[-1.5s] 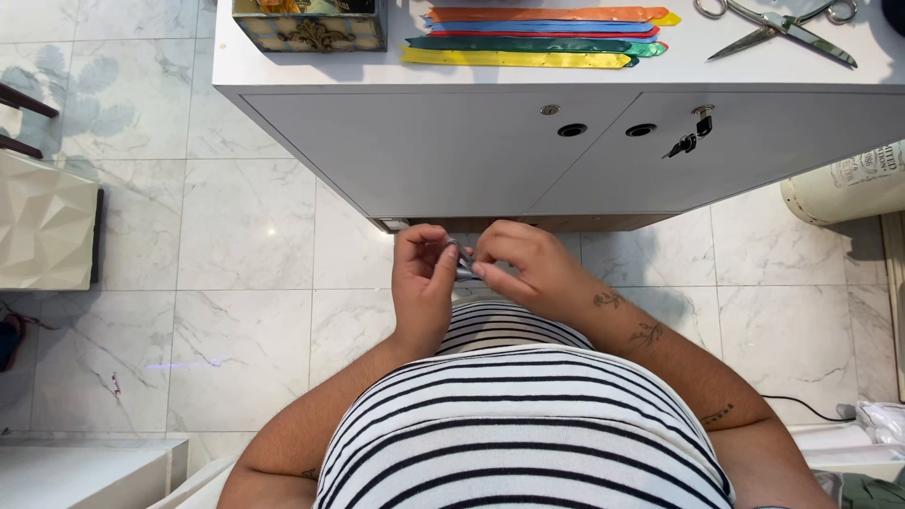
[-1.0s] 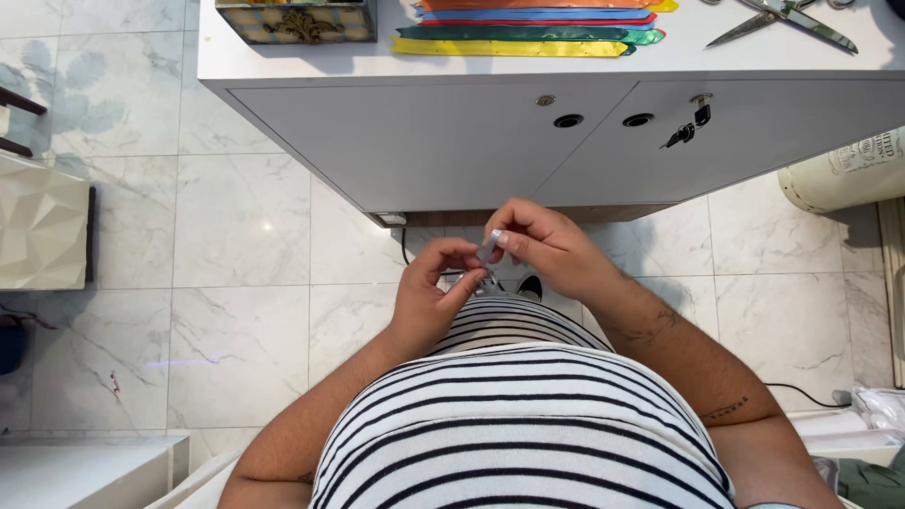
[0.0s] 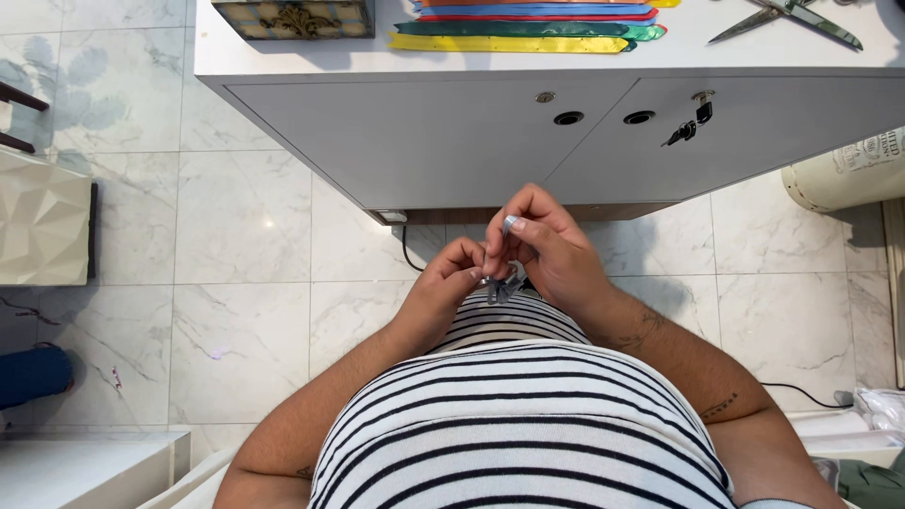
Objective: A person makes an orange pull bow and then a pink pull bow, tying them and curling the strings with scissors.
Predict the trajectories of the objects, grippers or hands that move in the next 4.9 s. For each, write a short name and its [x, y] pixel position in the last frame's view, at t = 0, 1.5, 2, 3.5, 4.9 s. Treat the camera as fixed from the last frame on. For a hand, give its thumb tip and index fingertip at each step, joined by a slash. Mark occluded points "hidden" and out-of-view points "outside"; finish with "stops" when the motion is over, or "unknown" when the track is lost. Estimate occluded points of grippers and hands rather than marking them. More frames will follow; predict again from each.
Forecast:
silver-gray ribbon pull bow: [499, 286] [483, 280] [484, 276] [489, 273] [488, 281]
right hand: [513, 218]/[510, 225] [500, 279]/[492, 272] [496, 276]/[487, 266] [491, 270]/[491, 269] [486, 269]/[484, 258]

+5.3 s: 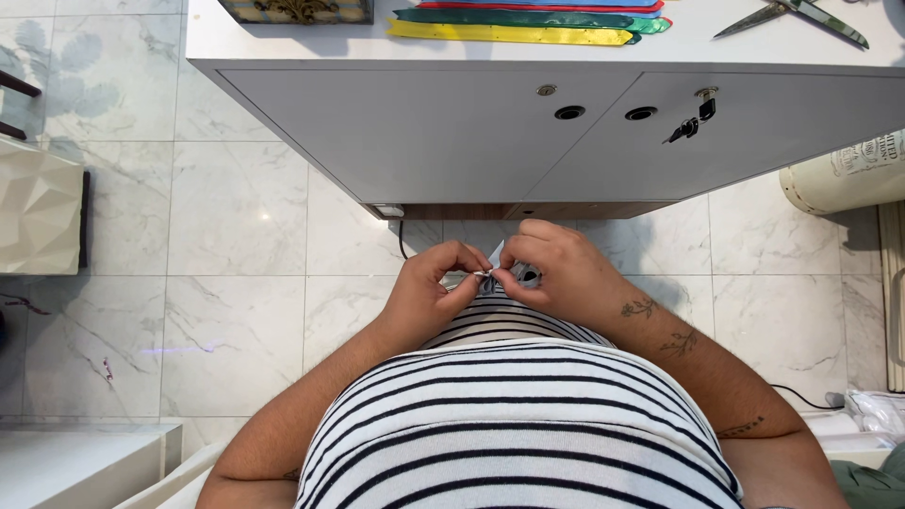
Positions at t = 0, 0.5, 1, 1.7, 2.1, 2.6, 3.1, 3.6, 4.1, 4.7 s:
silver-gray ribbon pull bow: [488, 280] [492, 287] [493, 284] [498, 295] [479, 292] [518, 244] [570, 230] [629, 207] [637, 204] [654, 210]
left hand: [478, 277]/[479, 276] [488, 285]/[486, 282] [485, 283]/[484, 273] [493, 296]/[492, 290] [495, 297]/[490, 292] [507, 235]/[517, 235] [569, 208]/[578, 216] [619, 196]/[617, 194] [608, 188]/[609, 191] [629, 188]/[622, 190]
right hand: [502, 275]/[508, 271] [502, 281]/[517, 280] [504, 292]/[517, 286] [511, 287]/[519, 286] [511, 275]/[519, 277] [575, 203]/[624, 113] [571, 208]/[566, 196] [626, 187]/[632, 187] [666, 203]/[672, 200] [695, 208]/[695, 213]

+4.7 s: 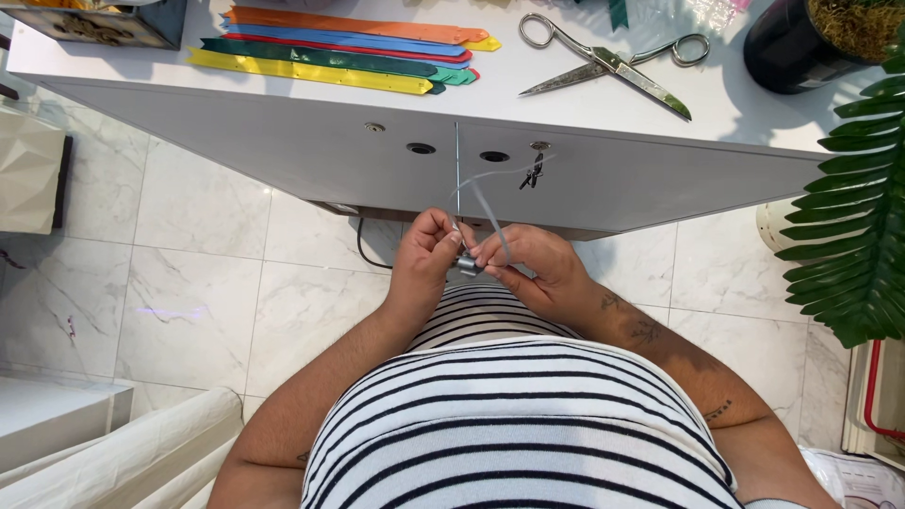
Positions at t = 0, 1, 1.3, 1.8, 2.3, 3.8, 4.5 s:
silver-gray ribbon pull bow: [467, 262] [459, 236] [459, 246] [470, 237] [471, 218] [330, 210] [264, 231]
left hand: [460, 233]/[453, 234] [433, 221]/[424, 223] [440, 227]/[428, 224] [442, 229]/[465, 206] [470, 217]/[472, 201] [338, 218]/[330, 195] [275, 238]/[273, 215]
right hand: [488, 268]/[490, 272] [487, 254]/[487, 256] [492, 243]/[493, 247] [465, 234]/[474, 229] [491, 229]/[497, 227] [327, 229]/[333, 233] [291, 254]/[287, 228]

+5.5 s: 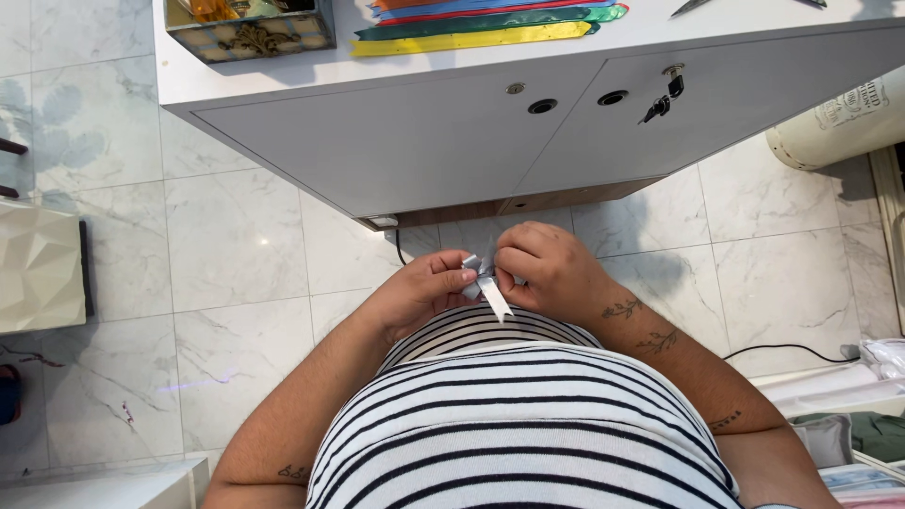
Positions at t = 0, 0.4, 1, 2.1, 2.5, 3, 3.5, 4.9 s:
silver-gray ribbon pull bow: [478, 274] [473, 273] [484, 274] [470, 228] [484, 188] [541, 164] [499, 174] [413, 199]
metal scissors: [696, 3] [696, 3] [696, 3] [696, 3] [696, 3] [720, 16] [667, 183] [491, 223]
left hand: [477, 275]/[488, 268] [474, 278]/[485, 263] [478, 273]/[489, 275] [476, 236]/[470, 235] [487, 195]/[486, 200] [548, 168]/[548, 169] [498, 179]/[502, 181] [415, 194]/[421, 196]
right hand: [499, 268]/[505, 270] [505, 280]/[515, 283] [504, 280]/[508, 281] [493, 238]/[502, 251] [631, 144]/[632, 145] [723, 26]/[716, 2] [673, 197]/[655, 191] [476, 211]/[478, 217]

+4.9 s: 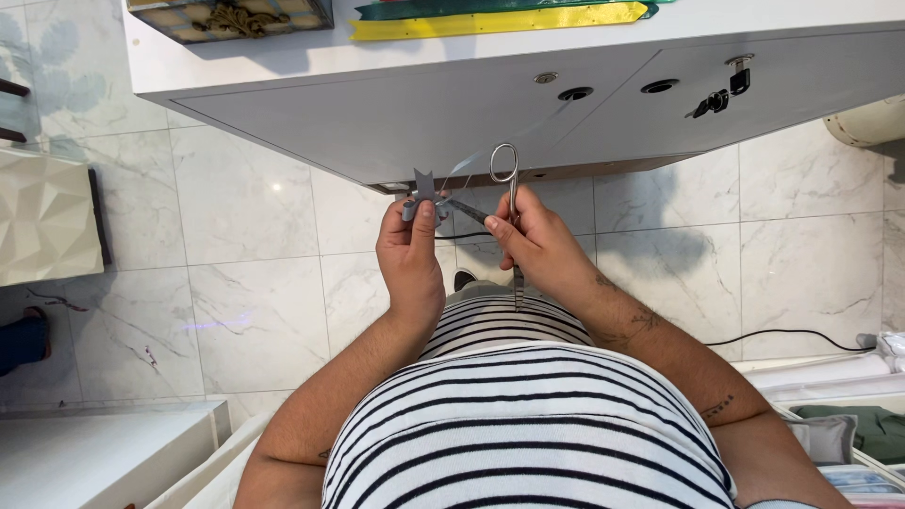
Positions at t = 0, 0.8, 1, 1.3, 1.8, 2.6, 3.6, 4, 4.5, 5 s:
silver-gray ribbon pull bow: [424, 205] [443, 206] [441, 201] [451, 208] [443, 230] [389, 230] [371, 247] [488, 221] [600, 43] outside
metal scissors: [509, 230] [488, 226] [485, 229] [482, 236] [489, 247] [521, 242] [600, 206] [569, 196] [748, 63] outside
left hand: [426, 200]/[432, 202] [446, 206]/[450, 214] [444, 203]/[451, 205] [463, 211]/[467, 223] [452, 227]/[455, 233] [394, 227]/[398, 234] [369, 246]/[374, 232] [486, 204]/[515, 208] [604, 40]/[653, 21] outside
right hand: [493, 218]/[496, 222] [464, 196]/[473, 207] [464, 197]/[464, 216] [477, 203]/[477, 240] [489, 209]/[483, 253] [537, 200]/[520, 249] [613, 183]/[584, 195] [519, 240]/[522, 185] [702, 91]/[714, 66] outside

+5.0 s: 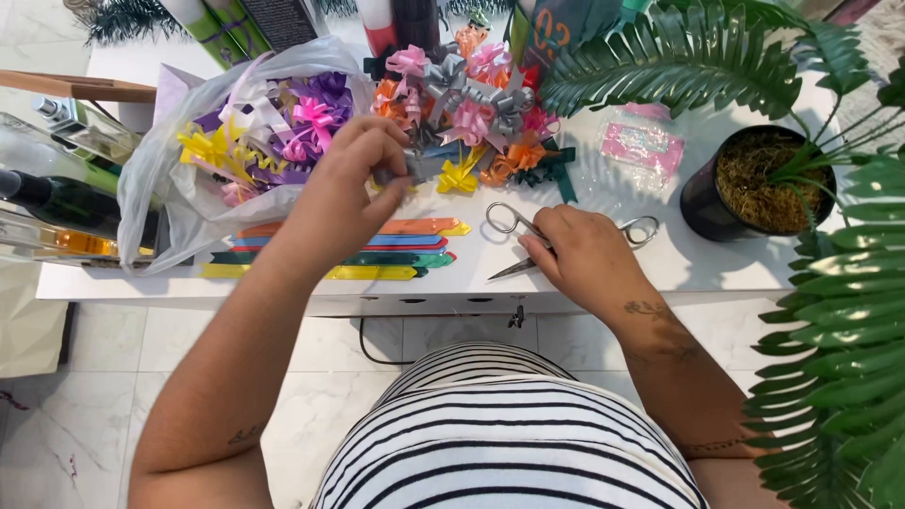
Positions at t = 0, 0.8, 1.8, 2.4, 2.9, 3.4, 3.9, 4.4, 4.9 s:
silver-gray ribbon pull bow: [410, 164] [518, 62] [485, 85] hidden hidden hidden hidden hidden hidden
orange pull bow ribbon strip: [389, 226] [389, 226] [389, 226] [324, 279] [328, 326] [387, 335] [438, 347] [468, 364] [475, 366]
left hand: [403, 185]/[394, 180] [505, 40]/[502, 32] [333, 305]/[338, 274] [289, 305]/[290, 250] [331, 319]/[347, 310] [388, 354]/[391, 332] [426, 324]/[435, 319] [449, 358]/[464, 366] [474, 372]/[478, 367]
right hand: [525, 238]/[543, 234] [525, 235]/[536, 229] [408, 230]/[414, 223] [393, 303]/[395, 300] [354, 360]/[364, 325] [374, 338]/[374, 335] [449, 354]/[449, 353] [503, 399]/[481, 384] [480, 377]/[472, 373]

